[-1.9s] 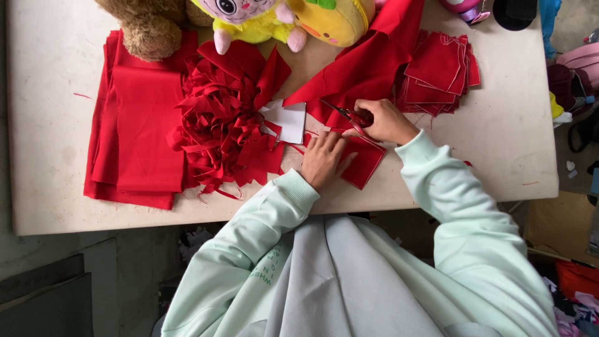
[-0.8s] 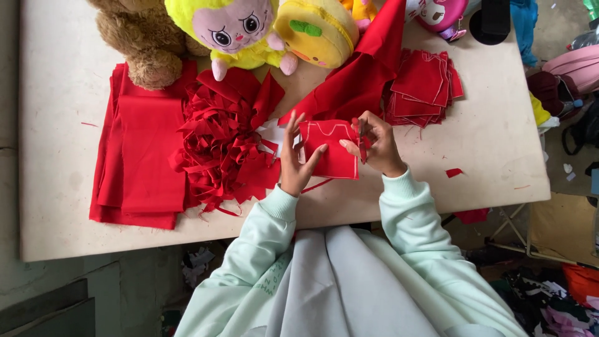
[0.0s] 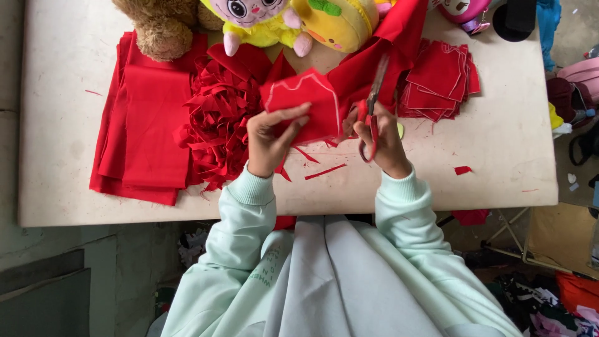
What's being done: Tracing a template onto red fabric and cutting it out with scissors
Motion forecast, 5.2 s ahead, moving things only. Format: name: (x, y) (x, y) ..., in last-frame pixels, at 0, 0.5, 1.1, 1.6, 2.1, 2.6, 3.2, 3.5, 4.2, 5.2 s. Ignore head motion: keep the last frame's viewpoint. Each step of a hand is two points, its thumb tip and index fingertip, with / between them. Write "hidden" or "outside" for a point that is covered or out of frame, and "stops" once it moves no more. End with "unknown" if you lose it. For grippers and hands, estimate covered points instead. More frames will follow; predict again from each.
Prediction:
red-handled scissors: (371, 112) (359, 157) (359, 153) (360, 152) (359, 150) (359, 151) (360, 150) (360, 150) (362, 149) (364, 147)
red fabric piece with chalk outline: (302, 109) (297, 84) (301, 86) (301, 85) (301, 84) (302, 84) (299, 82) (301, 83) (308, 83) (313, 88)
left hand: (312, 120)/(313, 107) (313, 113)/(295, 81) (317, 119)/(301, 84) (314, 117)/(297, 83) (316, 117)/(299, 83) (316, 117)/(299, 83) (312, 117)/(295, 84) (314, 118)/(299, 83) (321, 121)/(305, 84) (327, 123)/(315, 83)
right hand: (350, 125)/(348, 121) (357, 184)/(345, 164) (360, 178)/(345, 164) (363, 181)/(345, 163) (360, 176)/(346, 161) (359, 176)/(348, 162) (355, 173)/(349, 165) (357, 176)/(348, 165) (355, 173)/(351, 164) (356, 169)/(352, 162)

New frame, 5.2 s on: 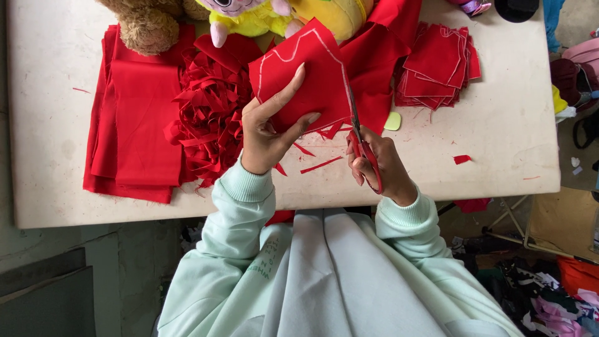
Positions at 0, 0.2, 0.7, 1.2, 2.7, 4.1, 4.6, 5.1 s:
red-handled scissors: (359, 139) (359, 140) (360, 138) (360, 138) (362, 137) (366, 137) (369, 137) (375, 137)
red fabric piece with chalk outline: (302, 80) (302, 79) (306, 84) (306, 83) (310, 85) (316, 97) (312, 99) (311, 104)
left hand: (319, 116)/(303, 74) (318, 114)/(301, 74) (322, 119)/(309, 77) (322, 119)/(308, 77) (327, 122)/(312, 75) (329, 137)/(321, 87) (321, 139)/(316, 90) (318, 142)/(318, 90)
right hand: (351, 163)/(348, 154) (352, 162)/(348, 156) (354, 162)/(347, 152) (352, 159)/(349, 154) (353, 158)/(346, 151) (358, 157)/(351, 151) (361, 162)/(358, 154) (367, 166)/(371, 156)

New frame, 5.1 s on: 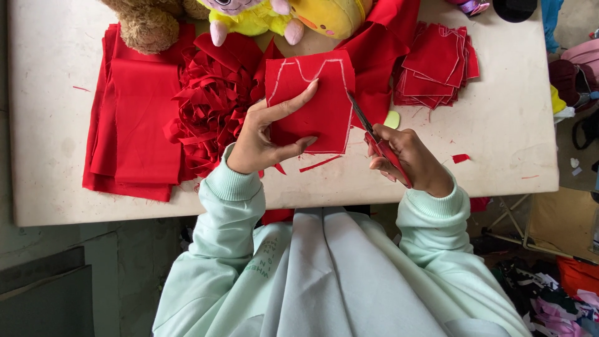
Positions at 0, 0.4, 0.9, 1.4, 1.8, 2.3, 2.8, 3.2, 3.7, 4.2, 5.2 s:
red fabric piece with chalk outline: (310, 103) (312, 106) (312, 105) (315, 107) (316, 107) (316, 106) (314, 108) (315, 109) (320, 114) (318, 112) (324, 114)
left hand: (317, 142)/(317, 89) (317, 145)/(317, 94) (317, 142)/(317, 86) (321, 146)/(320, 90) (321, 146)/(320, 91) (324, 146)/(321, 89) (323, 138)/(319, 86) (327, 139)/(319, 87) (329, 144)/(322, 90) stops
right hand: (366, 165)/(370, 156) (369, 168)/(368, 157) (365, 165)/(366, 156) (367, 165)/(363, 155) (366, 165)/(360, 155) (362, 160)/(359, 156) (361, 163)/(358, 156) (358, 159)/(358, 158) (359, 159)/(357, 158) (356, 156)/(358, 157) (357, 152)/(348, 153)

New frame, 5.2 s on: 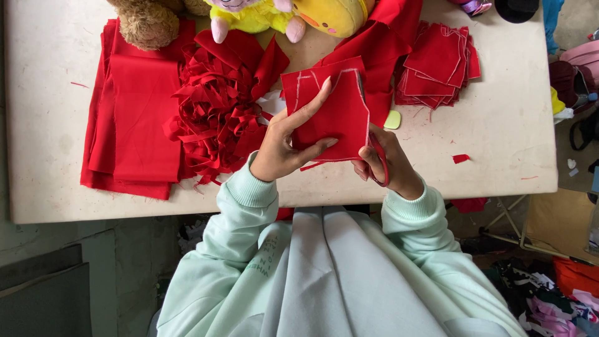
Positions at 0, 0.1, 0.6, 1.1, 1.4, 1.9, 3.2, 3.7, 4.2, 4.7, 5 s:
red fabric piece with chalk outline: (327, 111) (328, 114) (328, 115) (331, 118) (328, 118) (340, 97) (306, 82) (308, 81) (302, 81) (301, 79) (304, 83)
left hand: (335, 143)/(329, 88) (337, 144)/(331, 88) (337, 144)/(333, 88) (338, 147)/(338, 91) (336, 145)/(333, 88) (316, 116)/(310, 87) (312, 109)/(300, 80) (314, 110)/(302, 83) (307, 109)/(297, 81) stops
right hand: (359, 150)/(349, 151) (361, 150)/(348, 150) (363, 147)/(352, 147) (365, 148)/(355, 145) (360, 148)/(356, 150) (360, 136)/(356, 144) (362, 156)/(352, 150) (366, 155)/(350, 151) (364, 159)/(359, 155) (362, 154)/(363, 155) (369, 160)/(359, 154)

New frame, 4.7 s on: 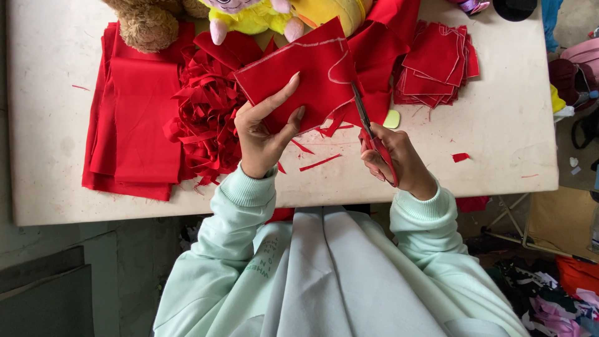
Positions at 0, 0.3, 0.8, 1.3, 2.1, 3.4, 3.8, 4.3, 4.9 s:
red-handled scissors: (370, 136) (370, 136) (370, 137) (375, 153) (372, 157) (368, 160) (368, 158) stops
red fabric piece with chalk outline: (299, 80) (302, 83) (303, 86) (298, 97) (298, 103) (306, 112) stops
left hand: (304, 107)/(295, 78) (307, 109)/(297, 81) (307, 113)/(301, 85) (301, 122)/(300, 89) (296, 128)/(302, 98) (304, 136)/(314, 106) (301, 132)/(311, 101) stops
right hand: (361, 153)/(362, 155) (368, 160)/(358, 154) (365, 159)/(361, 156) (374, 175)/(370, 169) (373, 180)/(375, 175) (374, 185)/(365, 176) stops

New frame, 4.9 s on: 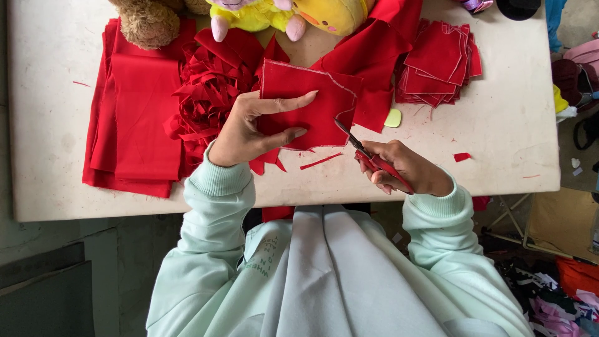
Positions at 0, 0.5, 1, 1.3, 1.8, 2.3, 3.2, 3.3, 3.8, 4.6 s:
red-handled scissors: (366, 155) (365, 154) (364, 151) (363, 147) stops
red fabric piece with chalk outline: (308, 107) (308, 106) (309, 104) (310, 102) (316, 105) (325, 108) (338, 118) (335, 117) (338, 121) hidden
left hand: (306, 132)/(313, 99) (308, 132)/(314, 99) (314, 132)/(315, 95) (311, 128)/(311, 93) (315, 127)/(313, 90) (318, 140)/(309, 96) (323, 140)/(324, 101) stops
right hand: (371, 183)/(364, 174) (368, 178)/(359, 170) (370, 176)/(355, 168) (367, 168)/(355, 165) (369, 163)/(350, 163) (367, 160)/(347, 163) (361, 158)/(351, 165) (363, 158)/(354, 166) (360, 163)/(351, 161) (358, 161)/(346, 151)

